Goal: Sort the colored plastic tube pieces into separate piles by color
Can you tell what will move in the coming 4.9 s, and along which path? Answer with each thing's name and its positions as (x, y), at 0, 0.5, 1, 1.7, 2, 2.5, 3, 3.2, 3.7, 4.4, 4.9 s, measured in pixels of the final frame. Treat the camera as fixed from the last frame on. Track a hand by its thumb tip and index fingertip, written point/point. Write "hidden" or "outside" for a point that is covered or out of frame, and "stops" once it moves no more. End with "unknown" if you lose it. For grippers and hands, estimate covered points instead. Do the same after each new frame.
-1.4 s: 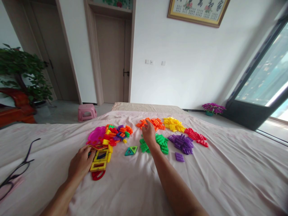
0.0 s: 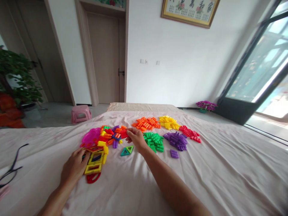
red tube piece: (129, 139) (182, 129) (192, 129) stops
yellow tube piece: (105, 159) (105, 159) (105, 159) (104, 158) (103, 159) (103, 160) (110, 160) (127, 135) (162, 119) hidden hidden
small yellow tube piece: (121, 142) (121, 142) (121, 142) (121, 142) (121, 142) (121, 142) (121, 142) (121, 142) (121, 142) (121, 140) (131, 133)
right hand: (125, 131)/(125, 133) (183, 128)/(183, 128) (167, 129)/(164, 126) (104, 162)/(102, 152) (105, 164)/(105, 155) (105, 165)/(104, 156) (110, 161)/(110, 155) (127, 139)/(126, 135) (163, 121)/(160, 118) (121, 141)/(122, 141) (133, 135)/(131, 135)

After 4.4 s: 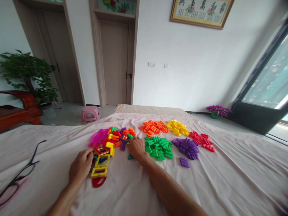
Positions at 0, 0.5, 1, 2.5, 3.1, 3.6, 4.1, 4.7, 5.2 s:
small yellow tube piece: (128, 143) (139, 137) (124, 150) hidden hidden hidden hidden hidden hidden
green tube piece: hidden (134, 138) (117, 153) (116, 170) (119, 164) hidden hidden hidden hidden
purple tube piece: (123, 146) (123, 146) (123, 146) (123, 146) (123, 146) (123, 146) (123, 146) (123, 146) (122, 152)
left hand: (90, 152)/(93, 151) (90, 152)/(93, 151) (110, 156)/(110, 149) (84, 151)/(86, 152) (85, 150)/(88, 151) stops
right hand: (129, 144)/(130, 144) (141, 139)/(139, 139) (124, 150)/(124, 150) (141, 145)/(138, 144) (118, 167)/(119, 165) (155, 133)/(155, 132) (121, 162)/(119, 150) (124, 156)/(124, 155) (121, 161)/(120, 160)

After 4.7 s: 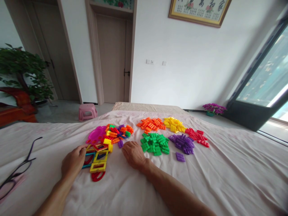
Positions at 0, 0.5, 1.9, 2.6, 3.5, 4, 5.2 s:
yellow tube block: (108, 142) (108, 142) (108, 142) (108, 142) (117, 145) (112, 146) hidden
orange tube piece: hidden hidden hidden hidden (112, 147) (105, 149) (118, 151)
left hand: (84, 147)/(87, 147) (84, 147)/(87, 147) (84, 148)/(86, 148) (85, 147)/(87, 147) (85, 147)/(87, 146) (105, 152)/(106, 147) (85, 146)/(87, 146)
right hand: (122, 152)/(122, 151) (119, 157)/(118, 156) (178, 128)/(178, 122) (122, 152)/(116, 146) (121, 147)/(117, 143) (117, 150)/(112, 145) (160, 127)/(158, 123)

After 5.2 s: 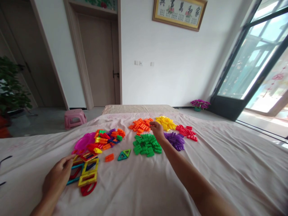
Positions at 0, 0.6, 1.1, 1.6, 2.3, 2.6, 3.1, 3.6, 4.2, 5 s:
single yellow tube piece: (98, 151) (97, 151) (99, 151) (152, 123) hidden hidden hidden hidden hidden hidden
orange tube piece: (121, 133) (121, 133) (121, 133) (121, 133) (121, 133) (121, 132) (132, 125) hidden hidden hidden
right hand: (151, 127)/(149, 124) (101, 155)/(98, 152) (100, 155)/(101, 154) (152, 125)/(152, 126) (127, 134)/(127, 131) (125, 134)/(124, 133) (135, 126)/(134, 124) (126, 132)/(122, 129) (121, 136)/(118, 133) (122, 147)/(120, 146)

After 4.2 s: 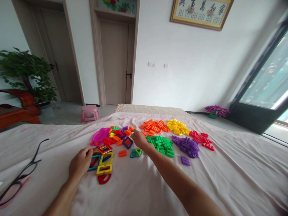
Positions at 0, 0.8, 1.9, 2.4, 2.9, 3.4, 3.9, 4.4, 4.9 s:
orange tube piece: (122, 154) (122, 154) (122, 154) (122, 154) (138, 136) (143, 134) stops
blue square magnetic tile: (128, 142) (128, 142) (105, 158) stops
orange tube piece: hidden hidden hidden (126, 143) (126, 143) (126, 143) (127, 147) (133, 143) (145, 129)
right hand: (134, 135)/(131, 132) (135, 145)/(133, 144) (119, 153)/(117, 152) (124, 156)/(124, 152) (141, 137)/(139, 136) (145, 135)/(142, 131) (126, 149)/(124, 146) (132, 145)/(131, 141) (146, 133)/(144, 127)

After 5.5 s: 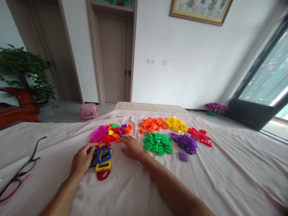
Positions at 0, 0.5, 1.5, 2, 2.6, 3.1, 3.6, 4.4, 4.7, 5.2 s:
orange tube piece: (118, 140) (119, 146) hidden hidden hidden hidden hidden hidden hidden hidden
bunch of purple and orange tube pieces: (124, 130) (124, 130) (124, 130) (123, 130) (120, 133) (121, 148) (122, 149) (122, 157) (122, 157) (124, 156)
bunch of red, orange and green tube pieces: (112, 133) (112, 133) (112, 133) (112, 133) (112, 133) (112, 133) (111, 136) (111, 146) stops
left hand: (94, 147)/(97, 146) (94, 147)/(97, 145) (94, 147)/(97, 146) (94, 147)/(97, 145) (94, 146)/(97, 145) (100, 133)/(102, 133) (119, 129)/(118, 127) (105, 137)/(108, 136) (105, 141)/(108, 141) (73, 146)/(78, 145)
right hand: (122, 150)/(118, 139) (120, 148)/(120, 145) (134, 135)/(132, 130) (129, 129)/(126, 124) (121, 132)/(120, 128) (124, 147)/(120, 145) (125, 144)/(122, 146) (127, 142)/(124, 141) (127, 145)/(122, 144) (132, 141)/(128, 145)

